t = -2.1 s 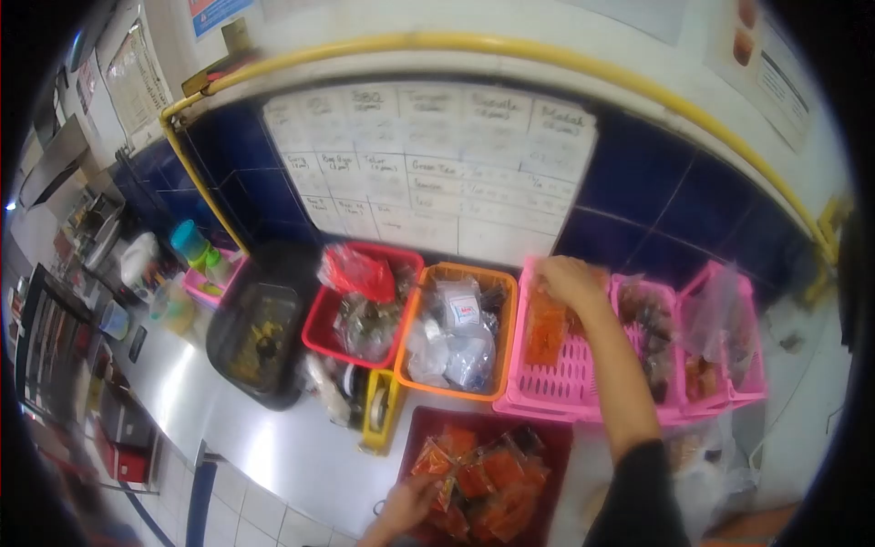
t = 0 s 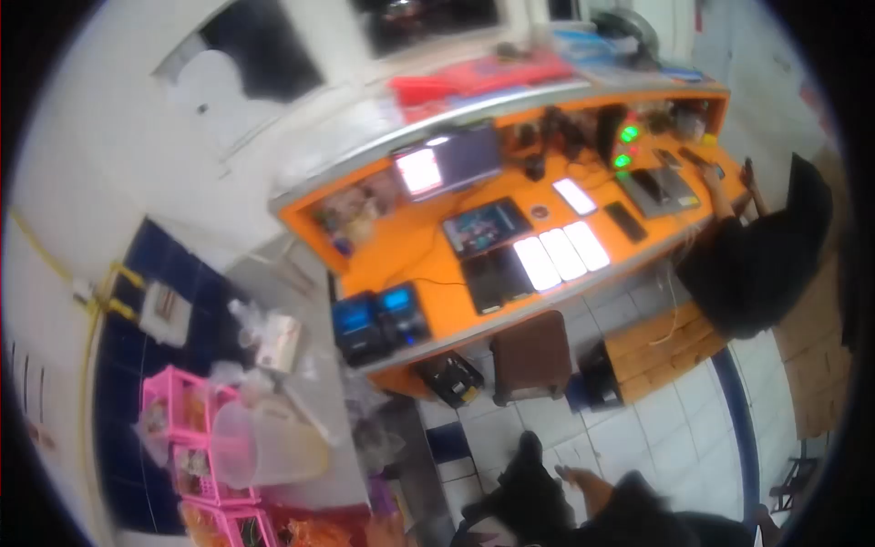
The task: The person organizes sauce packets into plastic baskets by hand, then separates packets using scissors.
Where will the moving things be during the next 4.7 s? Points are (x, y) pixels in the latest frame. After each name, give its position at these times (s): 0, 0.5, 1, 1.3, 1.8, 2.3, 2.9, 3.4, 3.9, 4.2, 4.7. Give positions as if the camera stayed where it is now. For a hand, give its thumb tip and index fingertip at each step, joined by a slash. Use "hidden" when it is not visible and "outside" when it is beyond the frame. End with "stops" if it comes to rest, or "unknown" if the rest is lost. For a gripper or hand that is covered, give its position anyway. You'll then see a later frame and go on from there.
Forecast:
left hand: (401, 518)/(391, 515) (513, 453)/(488, 461) (437, 426)/(449, 440) (388, 544)/(400, 542) outside outside outside outside outside outside outside
right hand: (553, 465)/(560, 465) (583, 497)/(585, 500) (493, 398)/(500, 400) (472, 430)/(483, 427) outside outside outside outside outside outside outside

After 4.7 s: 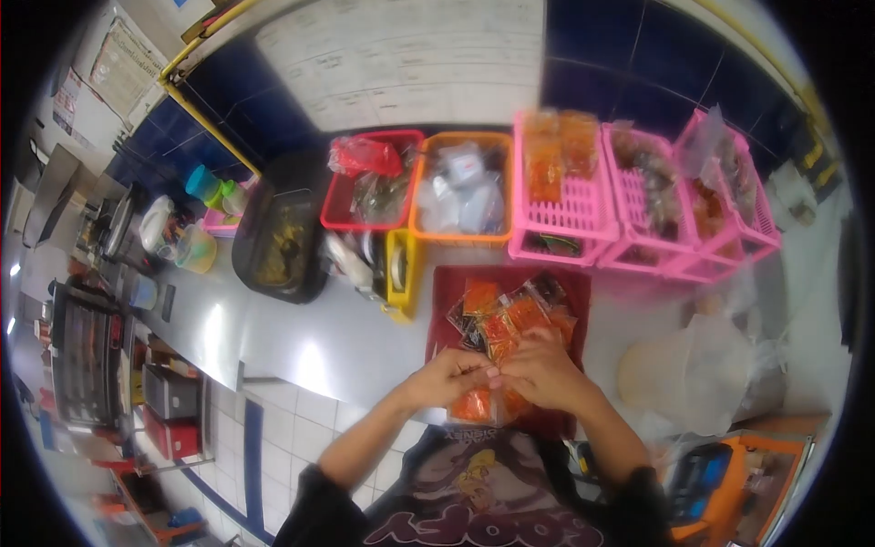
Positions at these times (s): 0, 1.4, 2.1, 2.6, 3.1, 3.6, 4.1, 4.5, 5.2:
orange sauce packets: (489, 397) hidden (552, 190) (546, 195) stops
orange sauce packets: hidden hidden hidden hidden (500, 311) (504, 327) (499, 349) (496, 370) (543, 353)
left hand: (493, 372)/(497, 379) (527, 306)/(517, 306) (390, 313)/(397, 320) (461, 318)/(461, 307) (492, 304)/(488, 291) (516, 305)/(521, 300) (488, 328)/(489, 330) (494, 355)/(492, 353) (475, 332)/(469, 339)
right hand: (499, 384)/(505, 381) (564, 343)/(558, 327) (562, 195)/(560, 182) (534, 222)/(544, 217) (509, 314)/(514, 311) (521, 334)/(525, 312) (514, 343)/(518, 342) (503, 376)/(509, 364) (548, 357)/(552, 356)

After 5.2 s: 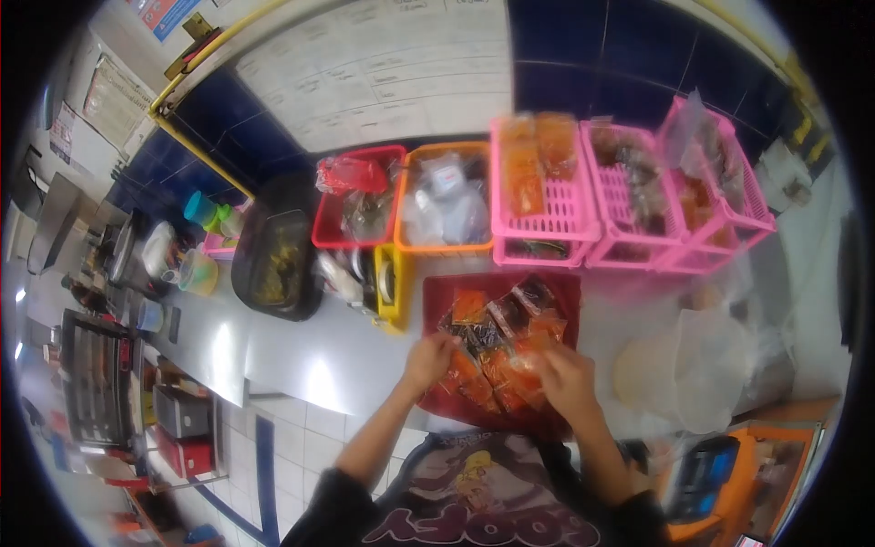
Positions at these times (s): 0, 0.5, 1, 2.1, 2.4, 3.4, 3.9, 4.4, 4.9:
orange sauce packets: (525, 358) (506, 340) (524, 208) (517, 208) (517, 208) (517, 208) (517, 208) hidden hidden
orange sauce packets: hidden hidden hidden (517, 370) (504, 387) (500, 356) (533, 252) (520, 208) (524, 212)
left hand: (461, 340)/(456, 348) (472, 322)/(474, 329) (414, 331)/(423, 336) (498, 361)/(497, 346) (495, 367)/(493, 366) (465, 330)/(468, 340) (430, 316)/(431, 314) (420, 347)/(421, 349) (479, 388)/(479, 366)
right hand: (528, 363)/(533, 362) (504, 344)/(506, 328) (525, 208)/(518, 193) (523, 361)/(525, 356) (508, 376)/(512, 373) (546, 327)/(537, 324) (532, 256)/(533, 245) (518, 195)/(521, 174) (507, 395)/(514, 377)

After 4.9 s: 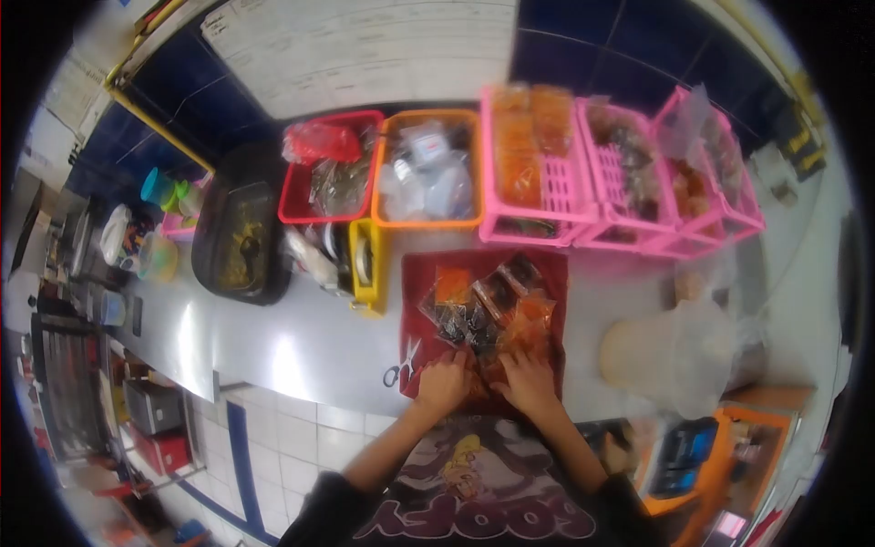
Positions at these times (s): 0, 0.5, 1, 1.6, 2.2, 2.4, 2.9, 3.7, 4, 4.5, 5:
orange sauce packet: (489, 372) (484, 359) (489, 349) (557, 131) hidden hidden hidden hidden hidden hidden hidden
stack of orange sauce packets: (552, 119) (552, 119) (552, 119) (552, 119) (556, 116) (552, 116) (555, 132) (563, 187) stops
left hand: (468, 374)/(466, 350) (463, 350)/(472, 347) (475, 336)/(470, 329) (437, 330)/(436, 329) (438, 329)/(437, 332) (451, 313)/(449, 315) (456, 320)/(457, 322) (463, 327)/(465, 327) (455, 325)/(457, 326) (459, 328)/(460, 329) (451, 347)/(453, 345)
right hand: (498, 380)/(505, 361) (474, 369)/(482, 352) (500, 348)/(496, 327) (564, 133)/(559, 131) (578, 101)/(578, 94) (566, 76)/(565, 70) (547, 108)/(546, 107) (560, 158)/(555, 163) (560, 120)/(547, 115) (553, 181)/(559, 148) (586, 199)/(546, 174)

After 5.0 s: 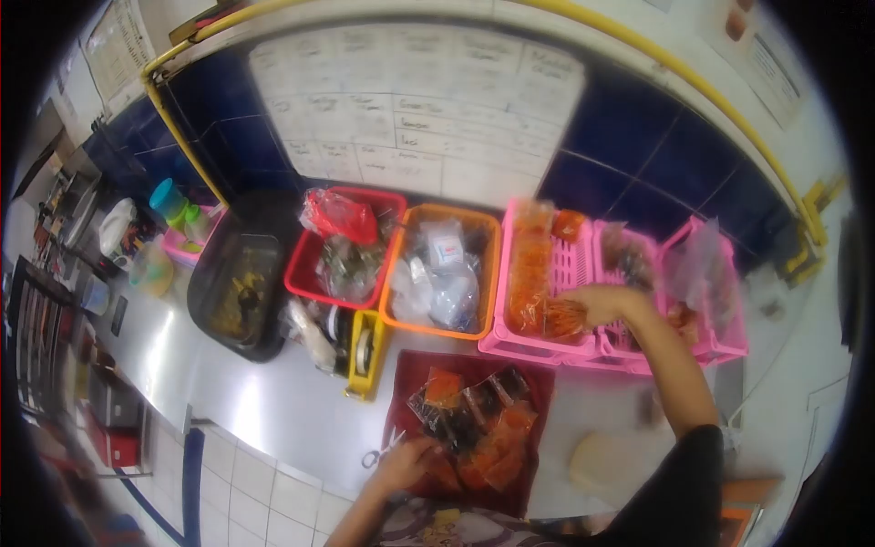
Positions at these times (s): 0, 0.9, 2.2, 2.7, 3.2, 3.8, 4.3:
bunch of orange sauce packets: (443, 387) (443, 381) (450, 473) (432, 464) (476, 406) (438, 448) (472, 457)
left hand: (437, 450)/(439, 446) (433, 399)/(436, 391) (447, 468)/(444, 462) (422, 453)/(423, 454) (469, 402)/(469, 402) (432, 433)/(441, 429) (479, 462)/(483, 452)
right hand: (587, 333)/(554, 301) (536, 390)/(542, 370) (527, 439)/(530, 441) (549, 426)/(544, 418) (505, 393)/(489, 389) (524, 417)/(532, 415) (508, 433)/(512, 428)

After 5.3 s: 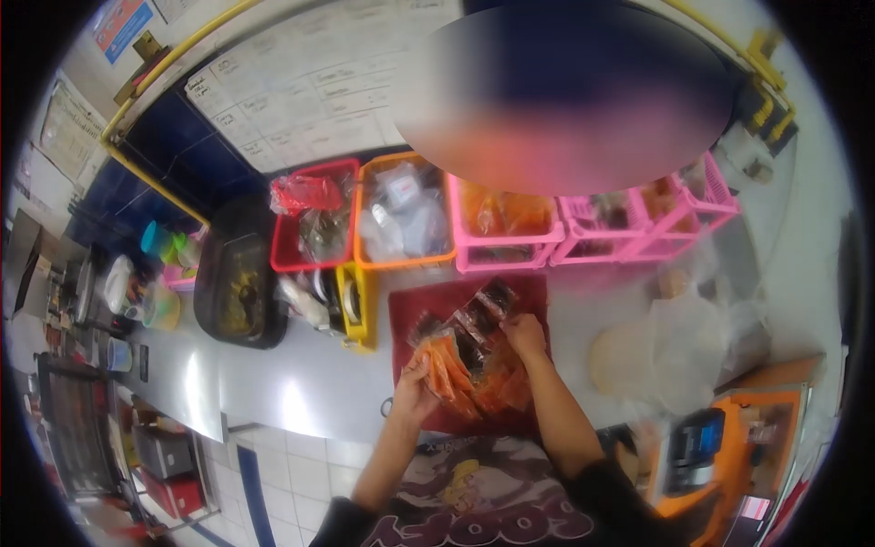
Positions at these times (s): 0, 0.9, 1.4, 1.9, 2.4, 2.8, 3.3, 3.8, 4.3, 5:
bunch of orange sauce packets: (447, 371) (520, 434) (619, 493) (622, 512) (637, 527) (618, 525) (588, 519) (600, 532) (596, 528) (576, 502)
left hand: (426, 358)/(437, 343) (524, 426)/(535, 428) (626, 484)/(633, 479) (629, 511)/(627, 499) (649, 520)/(640, 514) (623, 518)/(624, 512) (592, 509)/(592, 506) (606, 522)/(600, 515) (608, 522)/(602, 510) (576, 497)/(573, 486)
right hand: (504, 321)/(511, 325) (584, 476)/(570, 476) outside outside outside (733, 545)/(750, 542) (727, 543)/(741, 543) (627, 520)/(608, 516) (612, 512)/(600, 506) (597, 491)/(586, 481)

